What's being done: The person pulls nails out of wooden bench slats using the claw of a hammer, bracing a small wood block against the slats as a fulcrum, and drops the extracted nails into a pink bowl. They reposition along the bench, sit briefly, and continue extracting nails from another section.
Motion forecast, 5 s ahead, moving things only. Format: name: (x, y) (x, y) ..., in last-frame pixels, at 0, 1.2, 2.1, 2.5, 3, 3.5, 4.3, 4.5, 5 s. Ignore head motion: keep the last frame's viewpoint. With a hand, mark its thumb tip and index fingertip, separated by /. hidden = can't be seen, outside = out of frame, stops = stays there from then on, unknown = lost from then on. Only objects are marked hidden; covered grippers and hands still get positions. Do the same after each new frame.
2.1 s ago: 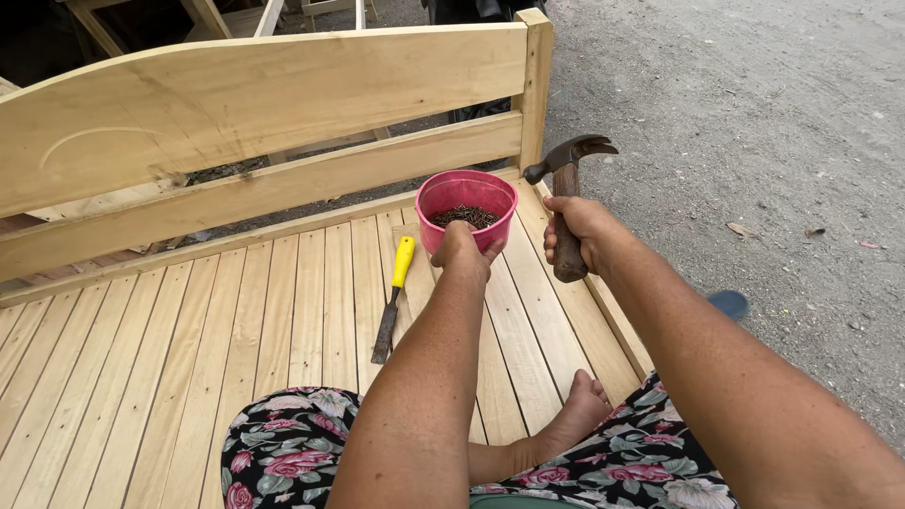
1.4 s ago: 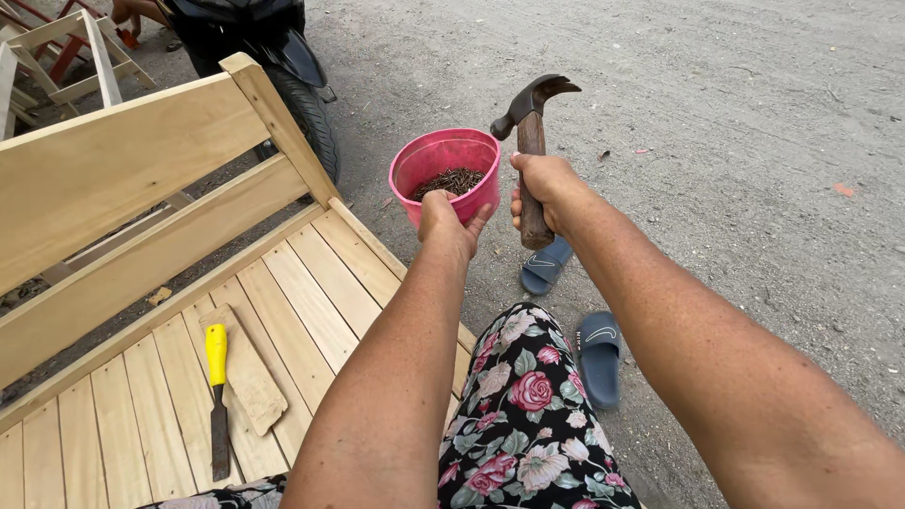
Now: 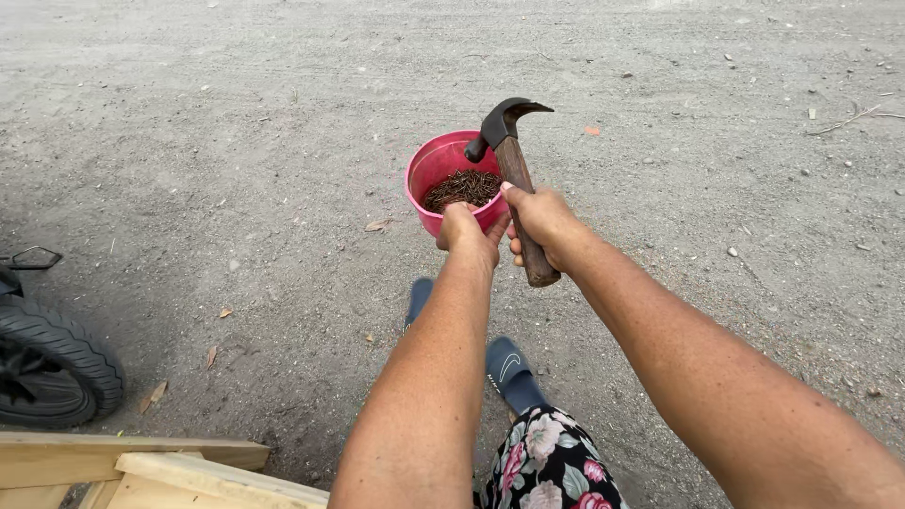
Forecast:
claw hammer with wooden handle: (515, 170) outside outside hidden hidden hidden hidden hidden hidden
pink bowl of nails: (458, 184) outside outside hidden hidden hidden hidden hidden hidden
left hand: (469, 208)/(468, 212) (746, 54)/(758, 60) outside unknown
right hand: (505, 186)/(512, 207) (810, 1)/(773, 54) outside unknown

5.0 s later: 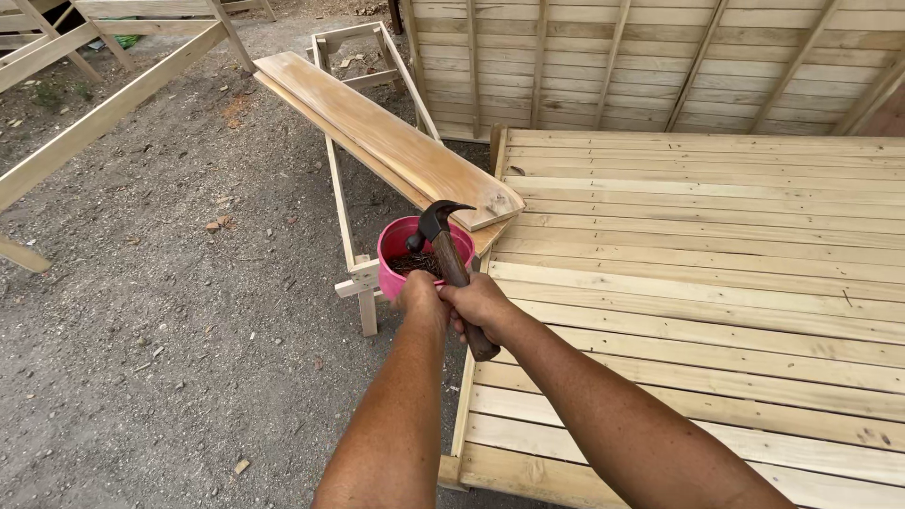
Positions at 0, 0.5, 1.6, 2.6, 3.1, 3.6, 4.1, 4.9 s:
claw hammer with wooden handle: (451, 263) (495, 247) (616, 242) (602, 273) (586, 276) (584, 276) (616, 247) (871, 288)
pink bowl of nails: (423, 256) (469, 235) (598, 219) (580, 247) (562, 250) (556, 235) stops
left hand: (432, 276)/(418, 293) (477, 256)/(456, 272) (585, 255)/(559, 273) (569, 285)/(553, 299) (552, 287)/(550, 291) (554, 267)/(551, 276) (573, 253)/(572, 261) (789, 276)/(772, 277)
right hand: (437, 289)/(445, 300) (481, 268)/(487, 280) (605, 259)/(607, 270) (591, 283)/(593, 295) (573, 287)/(580, 296) (571, 287)/(577, 297) (599, 255)/(602, 268) (844, 293)/(834, 310)

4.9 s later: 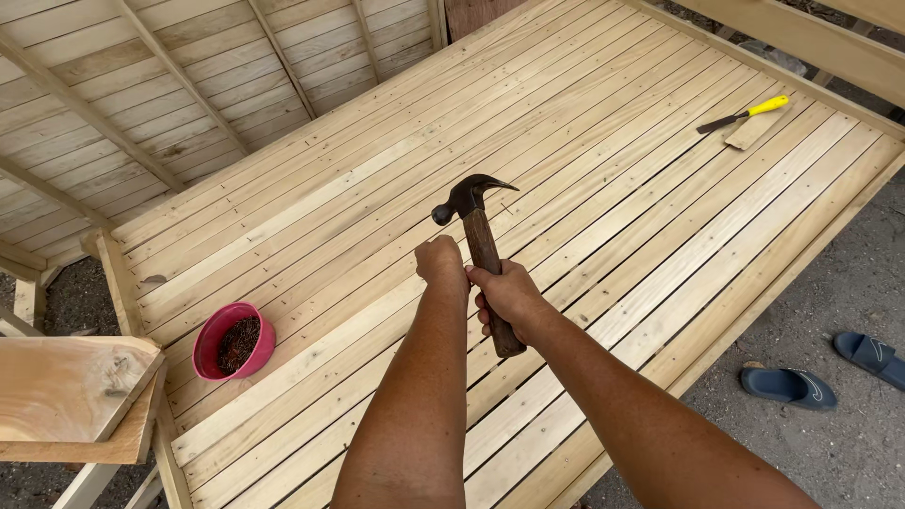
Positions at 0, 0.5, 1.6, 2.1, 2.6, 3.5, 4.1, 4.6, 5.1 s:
claw hammer with wooden handle: (482, 247) (688, 181) (798, 84) (773, 98) (766, 106) (615, 126) (476, 243) (339, 352) (281, 354)
yellow-handled chisel: (744, 115) (744, 115) (744, 115) (720, 137) (712, 175) (600, 184) (493, 299) (357, 406) (296, 397)
small wedge-tipped wood block: (756, 126) (756, 126) (756, 126) (756, 126) (733, 159) (630, 190) (533, 312) (387, 430) (302, 413)
left hand: (443, 248)/(438, 249) (625, 177)/(593, 177) (737, 139)/(712, 136) (729, 166)/(717, 157) (732, 197)/(697, 184) (596, 189)/(601, 194) (479, 274)/(495, 295) (372, 367)/(381, 391) (318, 379)/(327, 392)
right hand: (467, 267)/(474, 283) (672, 194)/(669, 213) (788, 97)/(789, 111) (765, 108)/(763, 120) (757, 114)/(757, 128) (614, 149)/(616, 160) (482, 274)/(493, 275) (347, 390)/(363, 383) (286, 389)/(299, 384)

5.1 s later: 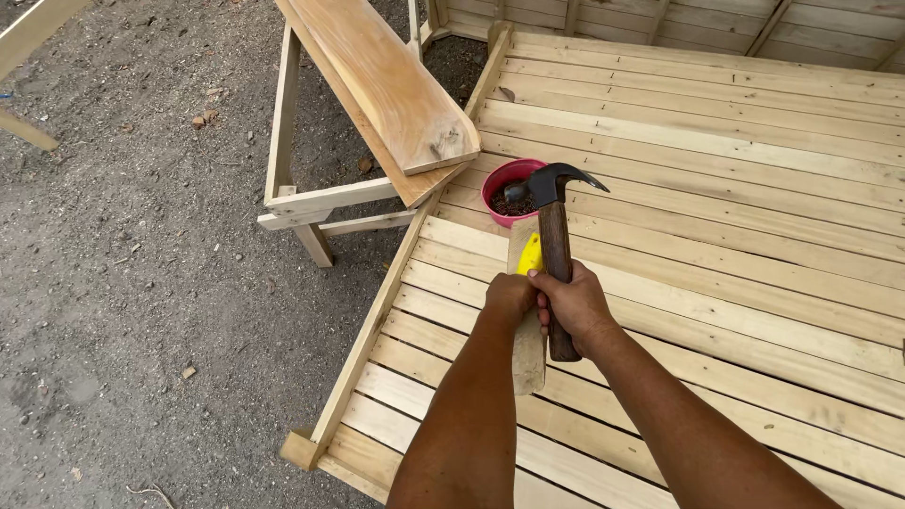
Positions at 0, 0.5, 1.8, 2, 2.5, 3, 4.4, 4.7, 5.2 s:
claw hammer with wooden handle: (554, 245) (597, 241) (697, 260) (690, 264) (636, 265) (583, 268) (523, 275) (517, 258) (518, 273)
yellow-handled chisel: (523, 283) (565, 279) (656, 255) stops
small wedge-tipped wood block: (527, 305) (571, 293) (639, 202) (640, 166) (565, 221) (545, 265) (501, 265) (495, 270) (494, 260)
left hand: (540, 285)/(537, 302) (590, 271)/(584, 289) (666, 223)/(652, 211) (659, 210)/(653, 182) (563, 245)/(572, 238) (517, 285)/(530, 285) (476, 287)/(490, 286) (484, 283)/(481, 275) (491, 278)/(492, 250)
right hand: (531, 274)/(540, 280) (569, 261)/(578, 269) (660, 270)/(666, 283) (654, 272)/(660, 288) (605, 275)/(613, 289) (557, 281)/(564, 292) (501, 291)/(509, 302) (495, 277)/(507, 291) (497, 288)/(507, 302)

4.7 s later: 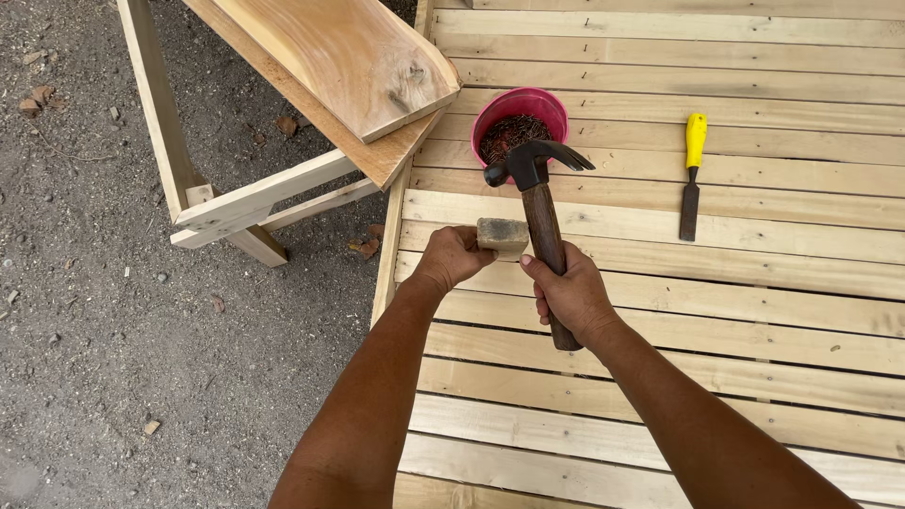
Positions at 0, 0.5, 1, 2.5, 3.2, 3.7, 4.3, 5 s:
claw hammer with wooden handle: (543, 228) (547, 246) (549, 243) (610, 307) (576, 317) (616, 333) (628, 315) (619, 307)
small wedge-tipped wood block: (502, 238) (505, 231) (478, 228) (507, 236) (495, 243) (512, 252) (506, 250) (514, 248)
left hand: (493, 257)/(485, 246) (509, 255)/(499, 218) (480, 245)/(471, 217) (491, 241)/(501, 226) (473, 251)/(489, 235) (484, 267)/(491, 250) (480, 268)/(499, 240) (492, 259)/(502, 241)
right hand: (520, 258)/(537, 270) (525, 270)/(538, 282) (533, 295)/(551, 296) (586, 347)/(601, 354) (555, 349)/(570, 355) (598, 365)/(615, 365) (599, 339)/(613, 348) (594, 335)/(606, 346)

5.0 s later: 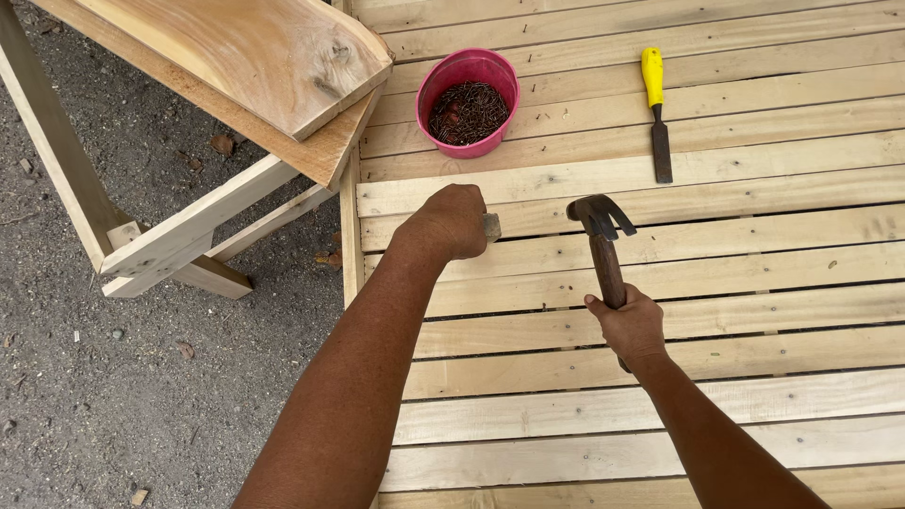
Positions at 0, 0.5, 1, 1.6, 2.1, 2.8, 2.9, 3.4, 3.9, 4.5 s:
claw hammer with wooden handle: (607, 267) (602, 287) (601, 298) (586, 286) (595, 289) (599, 288) (596, 286) (599, 295) (593, 301) (581, 304)
small wedge-tipped wood block: (486, 226) (488, 225) (489, 227) (507, 239) (437, 229) (458, 275) (468, 283) (499, 284) (518, 315) (403, 323)
left hand: (464, 243)/(472, 222) (466, 243)/(474, 218) (465, 244)/(472, 226) (488, 251)/(487, 228) (411, 262)/(422, 219) (417, 296)/(451, 268) (435, 303)/(466, 275) (468, 313)/(495, 274) (500, 347)/(510, 330) (381, 361)/(394, 341)
right hand: (587, 301)/(601, 310) (589, 321)/(605, 330) (599, 335)/(612, 334) (591, 327)/(595, 325) (594, 332)/(604, 328) (600, 331)/(612, 330) (598, 330)/(611, 328) (603, 339)/(614, 333) (594, 344)/(608, 337) (582, 344)/(600, 339)

